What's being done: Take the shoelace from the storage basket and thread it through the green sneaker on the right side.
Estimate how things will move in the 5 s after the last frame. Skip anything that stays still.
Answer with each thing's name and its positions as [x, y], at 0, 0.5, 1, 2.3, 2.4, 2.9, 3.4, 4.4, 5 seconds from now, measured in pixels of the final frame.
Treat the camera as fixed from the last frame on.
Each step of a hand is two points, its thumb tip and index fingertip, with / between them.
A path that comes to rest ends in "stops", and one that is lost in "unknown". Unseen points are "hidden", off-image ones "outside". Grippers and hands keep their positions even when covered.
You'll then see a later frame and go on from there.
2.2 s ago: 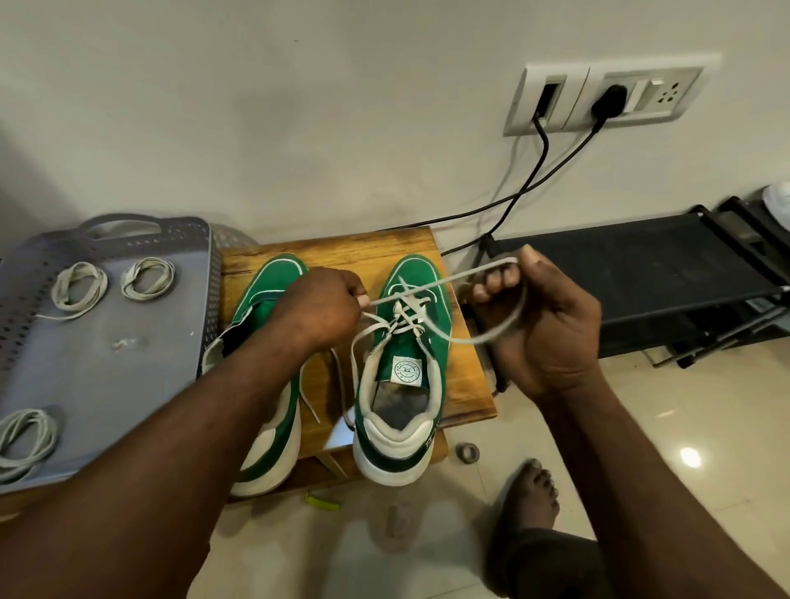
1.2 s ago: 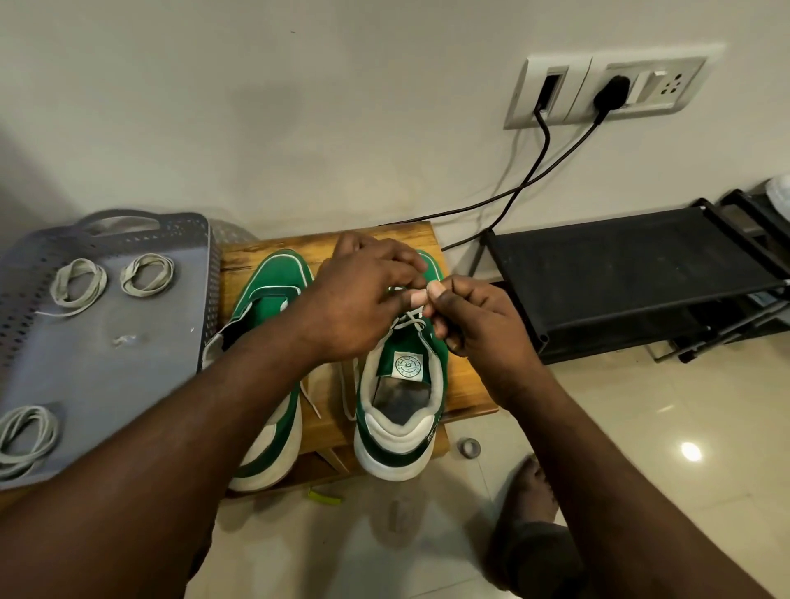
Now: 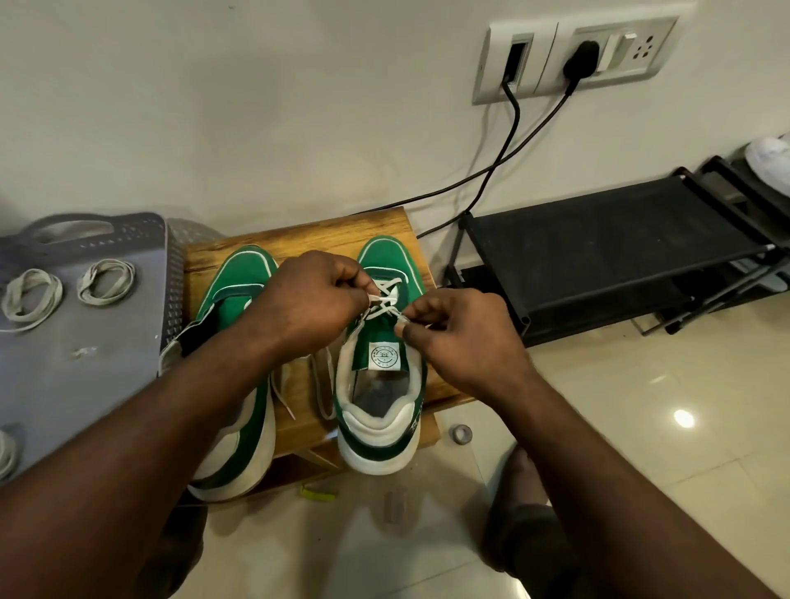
green sneaker with white trim: [384, 356] [383, 353] [383, 355] [372, 354] stops
left hand: [366, 292]/[380, 297] [385, 305]/[383, 309] [387, 307]/[387, 321] [375, 324]/[377, 306] [374, 324]/[374, 299] [372, 323]/[367, 291] [378, 322]/[367, 289] [349, 301]/[343, 317] [346, 291]/[347, 286]
right hand: [396, 325]/[404, 318] [421, 322]/[415, 320] [416, 322]/[405, 313] [466, 269]/[461, 279] [522, 266]/[517, 280] [420, 296]/[428, 306] [388, 302]/[400, 317] [410, 297]/[410, 310] [415, 284]/[411, 285]

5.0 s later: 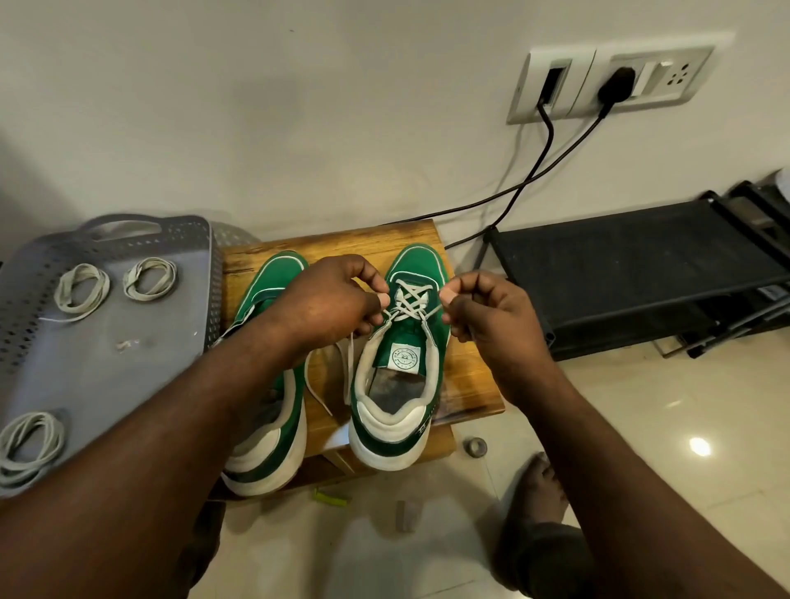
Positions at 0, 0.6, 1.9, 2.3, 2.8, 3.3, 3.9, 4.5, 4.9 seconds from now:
left hand: [383, 299]/[383, 295] [414, 266]/[432, 257] [394, 279]/[382, 269] [381, 325]/[374, 329] [369, 322]/[369, 322] [375, 324]/[373, 325] [386, 338]/[379, 326] [391, 342]/[385, 333] [378, 339]/[378, 332]
right hand: [450, 295]/[445, 296] [454, 279]/[444, 270] [492, 256]/[472, 255] [445, 277]/[440, 283] [401, 327]/[402, 328] [399, 331]/[402, 332] [405, 322]/[407, 323] [402, 336]/[394, 332] [404, 332]/[399, 336]

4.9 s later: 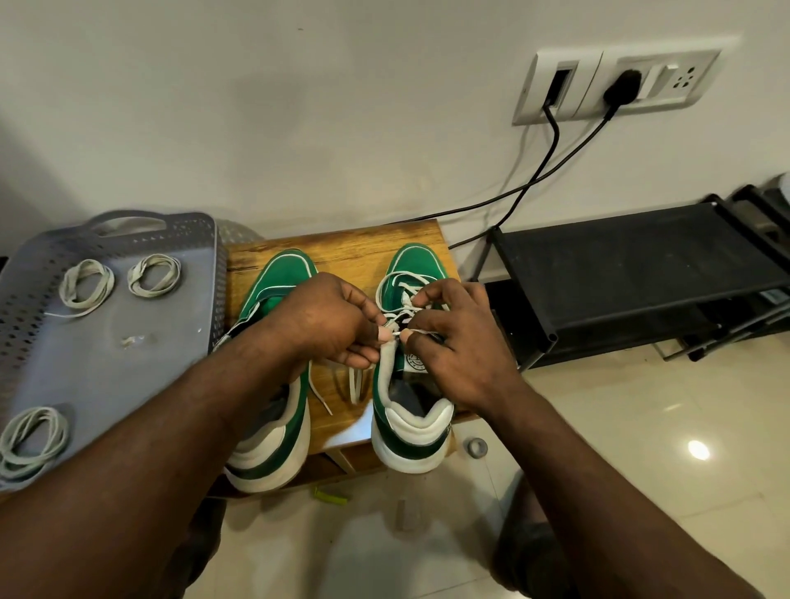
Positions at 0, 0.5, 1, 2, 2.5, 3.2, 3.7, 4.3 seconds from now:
left hand: [383, 338]/[383, 330] [390, 337]/[386, 328] [393, 309]/[388, 324] [394, 301]/[381, 320] [385, 312]/[374, 328] [376, 253]/[368, 232] [379, 314]/[391, 311] [369, 328]/[377, 333]
right hand: [409, 331]/[403, 335] [407, 336]/[400, 348] [401, 328]/[396, 323] [405, 346]/[411, 319] [413, 342]/[411, 318] [416, 335]/[418, 298] [401, 331]/[406, 315] [403, 322]/[405, 320]

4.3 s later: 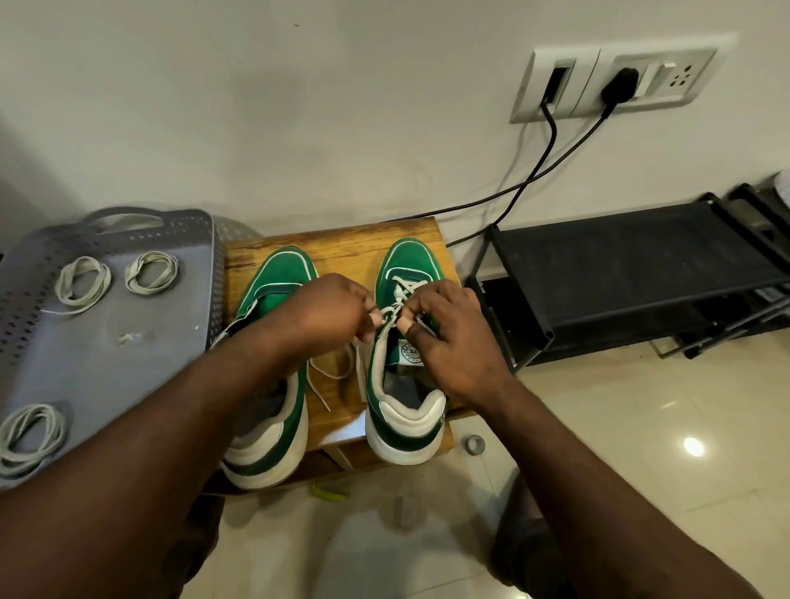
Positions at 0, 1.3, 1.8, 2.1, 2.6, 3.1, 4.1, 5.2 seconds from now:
white shoelace: [396, 304] [392, 307] [398, 305] [398, 305] [397, 304] [390, 295] [414, 295] [408, 297]
left hand: [368, 325]/[376, 330] [356, 310]/[364, 327] [372, 326]/[378, 320] [376, 288]/[375, 311] [395, 303]/[377, 323] [405, 236]/[412, 233] [403, 280]/[411, 291] [396, 256]/[402, 275]
right hand: [401, 319]/[403, 317] [399, 327]/[402, 305] [413, 317]/[421, 299] [415, 320]/[422, 297] [406, 320]/[410, 290] [400, 299]/[406, 270] [480, 277]/[465, 272] [422, 320]/[430, 286]

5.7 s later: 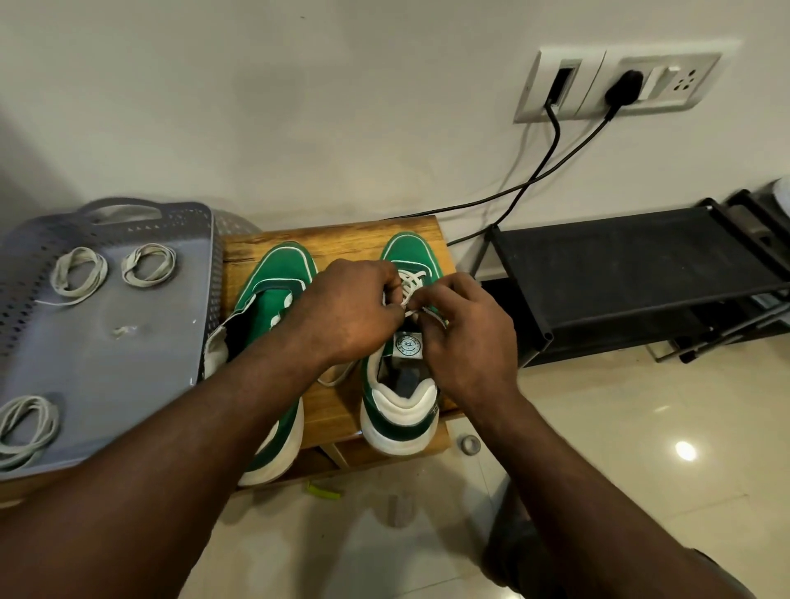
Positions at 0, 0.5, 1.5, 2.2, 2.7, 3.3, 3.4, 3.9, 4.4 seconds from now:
white shoelace: [409, 289] [406, 290] [414, 293] [409, 294] [409, 291] [412, 300] [409, 307] [407, 291] [419, 297]
left hand: [399, 306]/[401, 305] [407, 265]/[407, 264] [408, 258]/[410, 287] [412, 263]/[407, 285] [399, 256]/[406, 261] [415, 287]/[417, 267] [419, 291]/[421, 270] [365, 278]/[376, 262] [423, 271]/[429, 277]
right hand: [420, 311]/[417, 298] [413, 313]/[424, 275] [551, 239]/[540, 276] [468, 274]/[452, 293] [487, 270]/[468, 281] [468, 269]/[436, 294] [447, 284]/[430, 311] [487, 269]/[471, 283] [445, 284]/[432, 300]

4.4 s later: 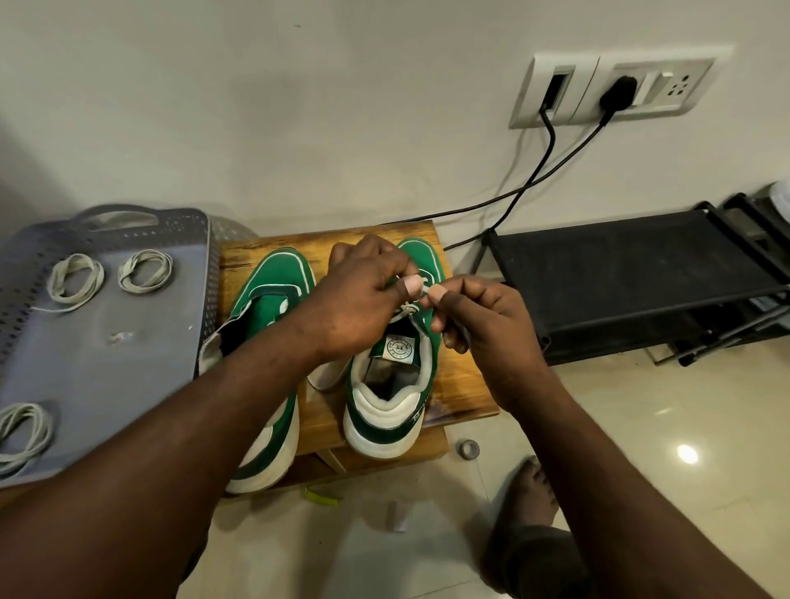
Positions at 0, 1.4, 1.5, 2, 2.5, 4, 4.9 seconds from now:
white shoelace: [413, 303] [409, 298] [411, 295] [411, 298] [402, 289] [405, 295] [400, 296]
left hand: [418, 277]/[424, 282] [406, 290]/[403, 299] [405, 301]/[404, 306] [413, 315]/[413, 319] [412, 311]/[412, 323] [414, 306]/[404, 311] [406, 315]/[385, 299]
right hand: [440, 289]/[427, 306] [412, 326]/[429, 316] [409, 342]/[426, 324] [438, 323]/[435, 326] [434, 311]/[429, 319] [438, 312]/[438, 315] [437, 298]/[438, 316]

